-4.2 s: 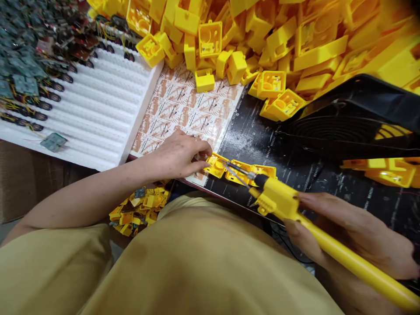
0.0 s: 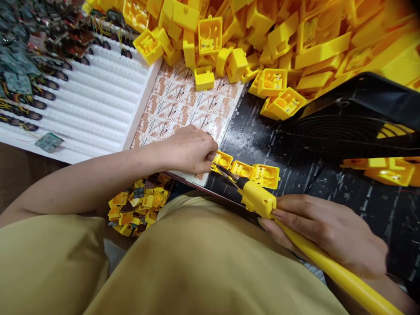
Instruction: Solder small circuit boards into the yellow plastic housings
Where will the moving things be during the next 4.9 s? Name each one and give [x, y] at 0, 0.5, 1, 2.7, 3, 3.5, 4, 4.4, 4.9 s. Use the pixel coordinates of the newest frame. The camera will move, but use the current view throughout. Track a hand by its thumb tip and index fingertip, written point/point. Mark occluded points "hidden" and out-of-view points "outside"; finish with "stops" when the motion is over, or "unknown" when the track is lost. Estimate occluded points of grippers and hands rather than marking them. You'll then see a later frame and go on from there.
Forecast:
yellow soldering gun: [261, 200] [284, 199] [341, 181] [261, 162] [272, 155] [295, 154] [285, 156] [281, 149] [288, 173]
yellow plastic housing: [241, 171] [241, 171] [241, 171] [231, 172] [229, 169] [253, 173] [250, 173] [231, 165] [231, 165]
yellow plastic housing: [266, 176] [266, 176] [266, 176] [250, 180] [251, 178] [252, 176] [254, 174] stops
small green circuit board with wires: [49, 142] [49, 142] [49, 142] hidden [164, 162] [239, 169] hidden hidden hidden
right hand: [262, 216]/[270, 218] [293, 221]/[296, 221] [293, 209]/[316, 180] [237, 179]/[235, 166] [227, 191]/[238, 170] [236, 184]/[258, 171] [240, 181]/[251, 176] [230, 187]/[245, 168] unknown

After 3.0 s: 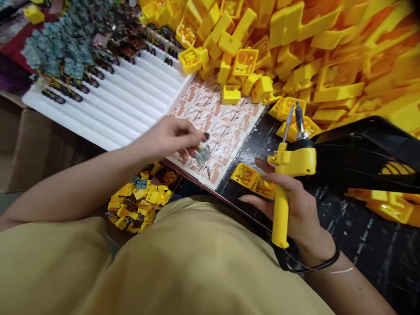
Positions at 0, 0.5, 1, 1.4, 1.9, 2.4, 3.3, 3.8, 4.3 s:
yellow soldering gun: [290, 168] [313, 170] [303, 170] [300, 164] [303, 186] [307, 210] [318, 206] [309, 211] [301, 215]
yellow plastic housing: [245, 176] [268, 183] [265, 183] [246, 173] stops
small green circuit board with wires: [203, 155] [264, 174] hidden hidden hidden hidden hidden hidden hidden
left hand: [209, 141]/[193, 142] [253, 155]/[243, 164] [263, 181]/[264, 183] [258, 161]/[249, 163] [232, 167]/[232, 169] [237, 161]/[233, 163] [236, 161]/[233, 163] [236, 157]/[233, 157] [235, 166]/[228, 171]
right hand: [240, 196]/[256, 177] [251, 190]/[279, 179] [256, 188]/[271, 182] [244, 192]/[264, 175] unknown

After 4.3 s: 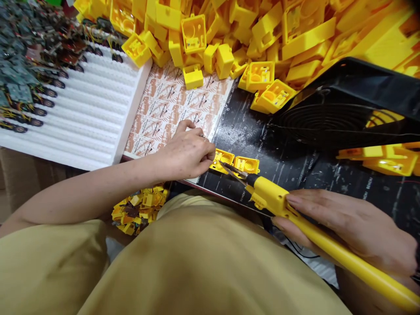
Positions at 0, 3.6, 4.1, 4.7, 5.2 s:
yellow soldering gun: [272, 198] [247, 154] [250, 152] [253, 153] [265, 150]
yellow plastic housing: [247, 166] [230, 165] [233, 162] [228, 163] [229, 164]
small green circuit board with wires: hidden hidden hidden [97, 70] [187, 134]
small green circuit board with wires: hidden hidden hidden [122, 44] [201, 105]
tangle of wired circuit boards: hidden hidden hidden [103, 93] [112, 89]
left hand: [209, 157]/[204, 163] [68, 54]/[59, 26] unknown
right hand: [275, 214]/[283, 201] [232, 170]/[227, 158] [231, 168]/[225, 155] [228, 174]/[228, 162] [232, 177]/[233, 163]

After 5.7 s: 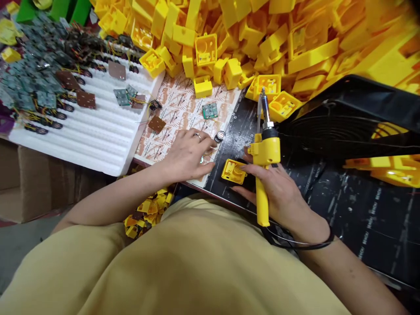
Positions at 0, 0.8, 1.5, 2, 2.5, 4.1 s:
yellow soldering gun: [264, 156] [272, 182] [281, 211] [291, 208] [295, 201] [321, 180]
small green circuit board with wires: [203, 161] hidden hidden hidden [210, 170] hidden
left hand: [213, 159]/[212, 147] [225, 161]/[223, 162] [222, 165]/[218, 166] [225, 165]/[218, 167] [220, 160]/[221, 163] [226, 162]/[222, 163]

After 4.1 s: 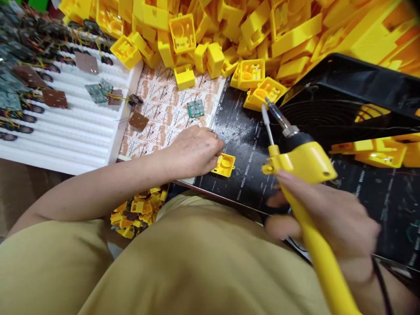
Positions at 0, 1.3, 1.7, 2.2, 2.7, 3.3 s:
yellow soldering gun: [302, 170] [240, 118] [235, 115] [283, 145] [290, 188] [290, 184]
yellow plastic housing: [269, 93] [225, 142] [221, 143] [230, 152] stops
small green circuit board with wires: [196, 108] [197, 113] [189, 133] [202, 156] hidden hidden
left hand: [212, 157]/[209, 158] [193, 125]/[198, 121] [197, 135]/[200, 136] [211, 144]/[213, 145] [217, 153]/[214, 156] [217, 153]/[213, 155]
right hand: [253, 200]/[259, 174] [238, 152]/[224, 141] [226, 152]/[219, 139] [250, 174]/[251, 165] [296, 203]/[310, 184] [293, 200]/[304, 201]

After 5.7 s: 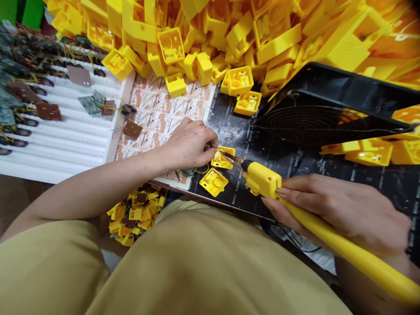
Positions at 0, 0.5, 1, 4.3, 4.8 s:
yellow soldering gun: [265, 182] [300, 176] hidden hidden [289, 158]
yellow plastic housing: [176, 86] [176, 86] [176, 86] [201, 129] [206, 144]
left hand: [211, 149]/[211, 151] [211, 147]/[211, 147] [207, 149]/[209, 146] [202, 119]/[205, 115] [178, 73]/[179, 34]
right hand: [274, 198]/[285, 203] [295, 196]/[311, 177] unknown

